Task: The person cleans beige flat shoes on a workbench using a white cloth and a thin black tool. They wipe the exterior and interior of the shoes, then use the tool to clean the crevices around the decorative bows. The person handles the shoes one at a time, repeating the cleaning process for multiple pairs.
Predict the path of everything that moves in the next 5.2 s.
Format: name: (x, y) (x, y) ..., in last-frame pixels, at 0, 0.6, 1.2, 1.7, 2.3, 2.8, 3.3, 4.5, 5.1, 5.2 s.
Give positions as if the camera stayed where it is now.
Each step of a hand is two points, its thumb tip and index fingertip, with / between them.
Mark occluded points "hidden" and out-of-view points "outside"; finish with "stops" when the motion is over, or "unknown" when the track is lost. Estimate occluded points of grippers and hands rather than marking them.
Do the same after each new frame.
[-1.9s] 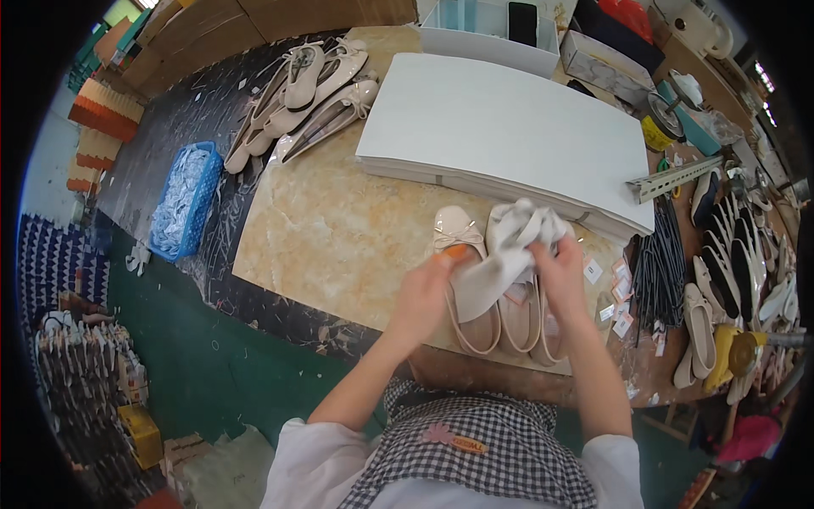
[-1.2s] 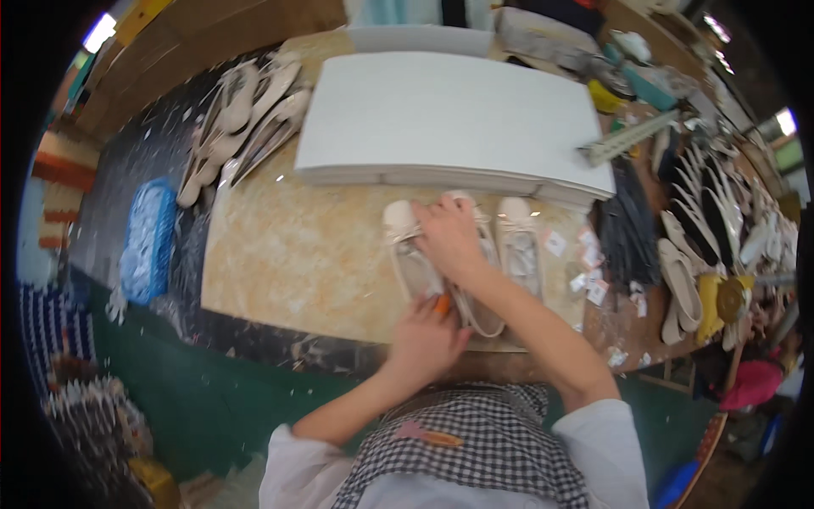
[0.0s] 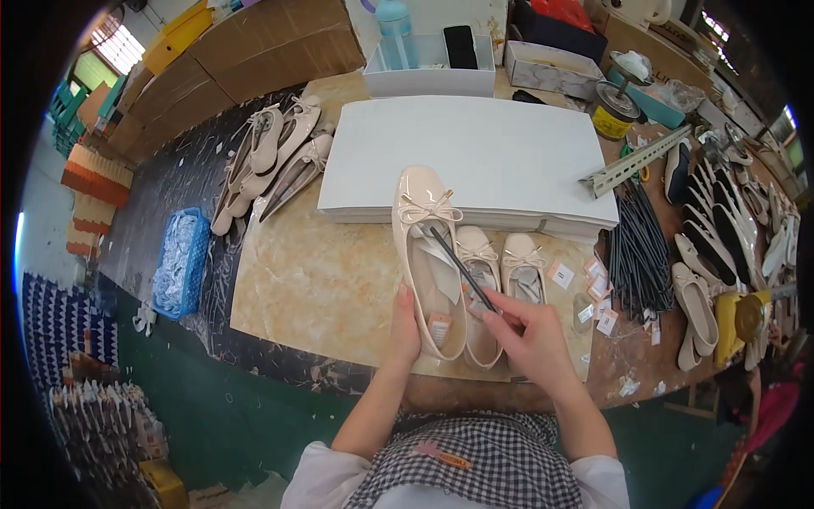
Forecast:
beige flat shoe with bow: (430, 261) (416, 289) (335, 297) stops
beige flat shoe with bow: (480, 295) (480, 295) (455, 295) (450, 279) (438, 271) (430, 298) (383, 300) stops
beige flat shoe with bow: (523, 280) (523, 280) (523, 280) (523, 280) (523, 280) (523, 280) (499, 306) (453, 272) (463, 280) (466, 287)
thin black rod: (463, 271) (417, 286) (324, 304) stops
thin black rod: hidden hidden hidden (581, 259) (462, 278) (376, 306) stops
thin black rod: hidden hidden hidden hidden hidden hidden (638, 293) (498, 299) (477, 273) (474, 281)
left hand: (394, 282)/(425, 268) (391, 309)/(419, 300) (427, 305)/(453, 297) (418, 297)/(442, 281) (415, 300)/(427, 272) (408, 318)/(412, 299) (473, 308)/(489, 299) (425, 291)/(440, 274) (456, 324)/(469, 289) (468, 326)/(469, 298)
right hand: (486, 318)/(481, 288) (469, 316)/(470, 283) (662, 266)/(667, 262) (548, 303)/(554, 289) (482, 323)/(476, 298) (514, 323)/(511, 299) (635, 301)/(643, 291) (516, 339)/(515, 316) (486, 302)/(487, 279) (483, 313)/(482, 293)

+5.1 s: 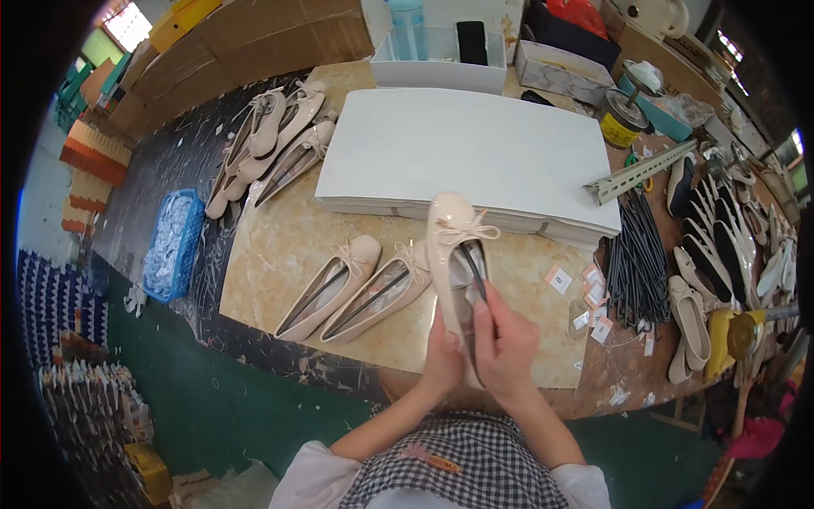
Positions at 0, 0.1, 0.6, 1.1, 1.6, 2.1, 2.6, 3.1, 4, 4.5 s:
beige flat shoe with bow: (328, 288) (328, 288) (324, 294) (199, 228) stops
beige flat shoe with bow: (379, 293) (379, 293) (384, 292) (182, 214) hidden hidden hidden hidden hidden hidden
beige flat shoe with bow: (459, 280) (462, 288) (413, 333) (220, 188) stops
beige flat shoe with bow: hidden hidden hidden hidden hidden (717, 244) (691, 255) (445, 266) (427, 320) (427, 320)
beige flat shoe with bow: hidden hidden hidden hidden hidden (726, 230) (702, 223) (542, 256) (479, 296) (479, 296)
beige flat shoe with bow: hidden hidden hidden hidden hidden (736, 221) (715, 220) (575, 235) (523, 298) (523, 298)
white tissue paper: hidden hidden hidden hidden hidden hidden hidden (476, 148) (460, 154) (513, 352)
thin black rod: (474, 274) (470, 281) (403, 337) hidden hidden hidden hidden hidden hidden hidden
left hand: (450, 325)/(465, 289) (462, 327)/(464, 299) (376, 327)/(380, 307) (309, 198)/(316, 168) (492, 369)/(547, 346) (516, 325)/(528, 289) (609, 350)/(615, 299) (435, 278)/(446, 276) (482, 161)/(479, 136) (509, 351)/(512, 327)
right hand: (482, 304)/(485, 281) (478, 316)/(478, 295) (515, 326)/(508, 311) (529, 322)/(525, 299) (493, 359)/(464, 337) (722, 284)/(746, 245) (684, 296)/(717, 278) (536, 312)/(556, 288) (552, 355)/(573, 314) (527, 368)/(539, 316)

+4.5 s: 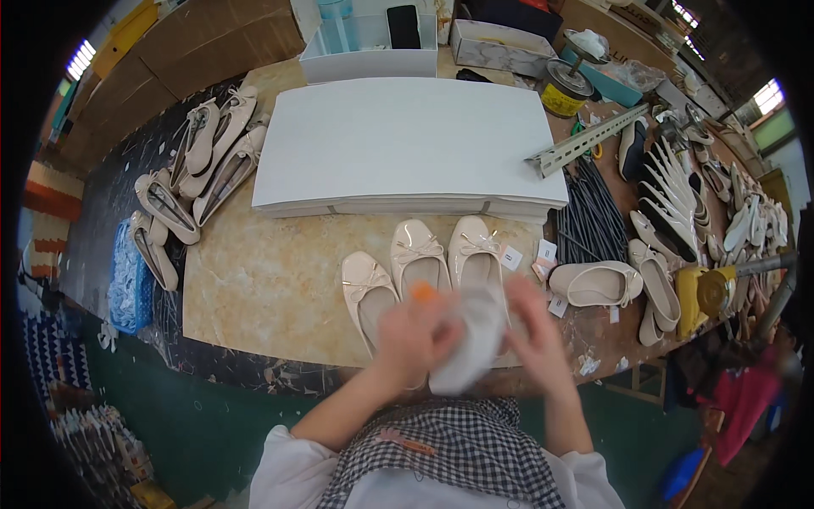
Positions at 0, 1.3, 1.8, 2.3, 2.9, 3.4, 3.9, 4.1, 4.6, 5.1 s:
beige flat shoe with bow: (375, 305) (375, 305) (375, 305) (375, 305) (375, 305) (375, 305) (369, 306) (380, 310) (383, 312) (361, 316)
beige flat shoe with bow: (596, 284) (596, 284) (596, 284) (596, 284) (596, 284) (596, 284) (596, 284) (596, 284) (596, 284) (625, 279)
white tissue paper: (468, 337) (474, 261) stops
white tissue paper: (410, 140) (400, 140) (412, 292) (425, 262) stops
white tissue paper: hidden hidden (399, 142) (399, 142) (383, 145) (461, 351) (374, 334) (369, 287) (371, 264) (374, 235)
left hand: (463, 336)/(463, 312) (410, 153)/(401, 125) (425, 304)/(420, 270) (469, 365)/(453, 359) (420, 140)/(414, 104) (464, 363)/(471, 338) (424, 368)/(414, 362) (440, 384)/(424, 381) (422, 385)/(415, 377) (343, 335)/(339, 306)
right hand: (487, 351)/(493, 296) (509, 304)/(518, 266) (465, 316)/(471, 263) (429, 286)/(418, 257) (465, 292)/(465, 257) (469, 322)/(456, 301) (404, 325)/(388, 300) (382, 305)/(368, 284) (385, 289)/(385, 250) (598, 308)/(611, 303)

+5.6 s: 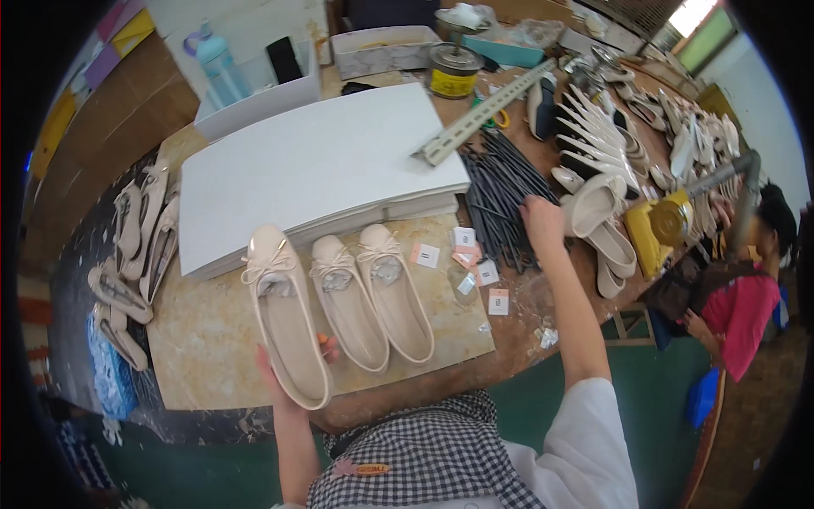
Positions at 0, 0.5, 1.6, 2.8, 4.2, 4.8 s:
beige flat shoe with bow: (286, 316) (294, 295) (233, 353) stops
beige flat shoe with bow: (348, 304) (348, 304) (343, 310) (309, 299) (274, 338) (274, 338)
beige flat shoe with bow: (396, 294) (396, 294) (396, 294) (396, 294) (326, 289) (351, 314)
thin black rod: (521, 204) (345, 293) (235, 359) stops
thin black rod: hidden hidden (525, 194) (324, 291) (267, 339) (267, 339)
thin black rod: hidden hidden hidden hidden (356, 296) (361, 313)
left hand: (252, 345)/(310, 326) (275, 330)/(289, 301) (330, 331)/(317, 305) (297, 330)/(309, 305) (316, 313)/(320, 291) (353, 339)/(349, 319)
right hand: (526, 206)/(535, 209) (358, 344)/(345, 318) (540, 204)/(540, 201) (342, 320)/(335, 305) (384, 340)/(367, 318) (375, 345)/(372, 324)

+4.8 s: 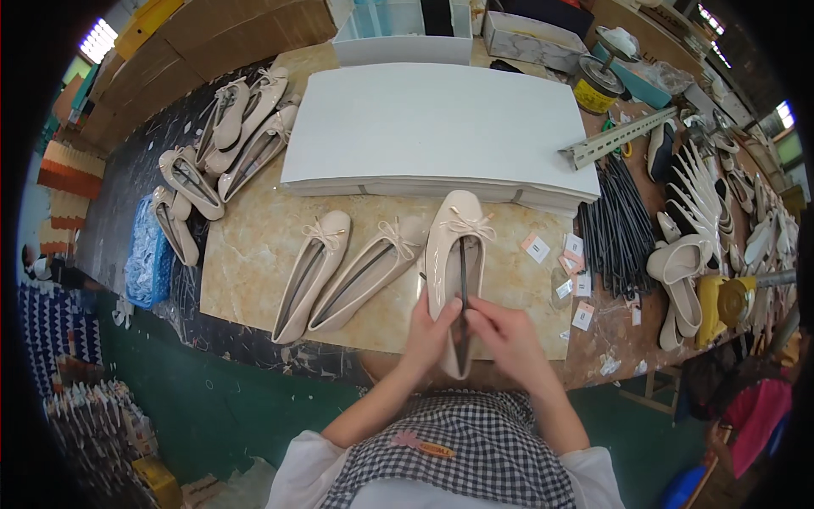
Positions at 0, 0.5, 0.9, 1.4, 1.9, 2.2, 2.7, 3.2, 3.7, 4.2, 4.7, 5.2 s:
beige flat shoe with bow: (312, 276) (294, 281) hidden hidden hidden hidden hidden hidden hidden hidden hidden hidden
beige flat shoe with bow: (369, 275) (357, 262) hidden hidden hidden hidden hidden hidden hidden hidden hidden hidden
beige flat shoe with bow: (457, 277) (382, 303) hidden hidden hidden hidden hidden hidden hidden hidden hidden hidden
beige flat shoe with bow: (679, 258) (679, 258) (679, 258) (683, 256) (443, 251) (340, 257) (372, 289) (392, 274) stops
beige flat shoe with bow: hidden hidden hidden hidden (701, 184) (697, 173) (489, 232) (449, 276) stops
beige flat shoe with bow: hidden hidden hidden hidden (707, 179) (704, 166) (521, 237) (514, 276) (510, 268) (505, 260) (498, 277) (504, 271)
white tissue paper: hidden hidden hidden hidden hidden hidden (440, 124) (440, 124) (514, 263) (512, 301) (500, 275) (502, 259)
thin black rod: (463, 280) (386, 305) hidden hidden hidden hidden hidden hidden hidden hidden hidden hidden
left hand: (445, 303)/(444, 282) (359, 302)/(350, 283) (171, 150)/(165, 143) (532, 262)/(543, 233) (412, 276)/(418, 272) (331, 288)/(327, 288) (359, 310)/(332, 283) (411, 209)/(383, 186) (519, 317)/(516, 306) (496, 283)/(497, 258) (518, 364)/(500, 358) (447, 135)/(439, 95)
right hand: (473, 315)/(474, 294) (599, 295)/(607, 296) (629, 279)/(634, 271) (641, 276)/(646, 277) (706, 217)/(712, 204) (704, 198)/(709, 190) (502, 318)/(508, 302) (499, 315)/(501, 290) (566, 291)/(555, 265) (512, 308)/(528, 263) (503, 273)/(508, 242) (529, 297)/(540, 261)

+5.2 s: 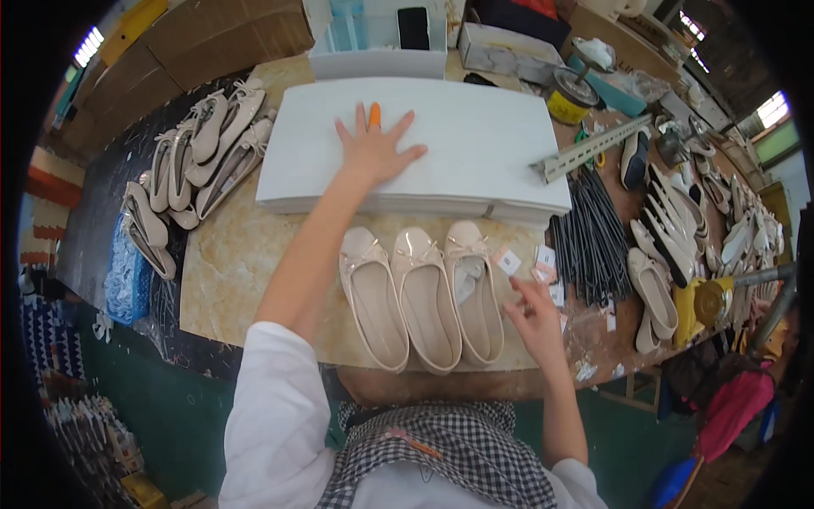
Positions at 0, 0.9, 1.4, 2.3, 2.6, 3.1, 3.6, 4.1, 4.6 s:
beige flat shoe with bow: (374, 299) (374, 299) (374, 299) (374, 299) (374, 299) (366, 289) (376, 291) (348, 298) (396, 262)
beige flat shoe with bow: (426, 299) (426, 299) (422, 292) (431, 281) stops
white tissue paper: (413, 140) (463, 284) (424, 277) (430, 272) stops
white tissue paper: hidden (404, 147) (404, 147) (441, 342) (341, 339) (338, 280) (390, 266) stops
thin black rod: hidden hidden hidden hidden hidden hidden hidden (594, 249) (560, 310)
left hand: (424, 152)/(416, 112) (459, 342)/(453, 328) (462, 365)/(446, 366) (466, 362)/(459, 346) (396, 305)/(390, 280) (423, 359)/(407, 360) (401, 357)/(388, 345) (331, 311)/(338, 293) (357, 280)/(403, 278)
right hand: (504, 309)/(514, 274) (451, 301)/(449, 270) (430, 275)/(440, 241) (479, 315)/(462, 297) (396, 336)/(379, 285) (364, 296)/(358, 268) (391, 266)/(393, 232) (588, 242)/(589, 233) (562, 313)/(558, 312)

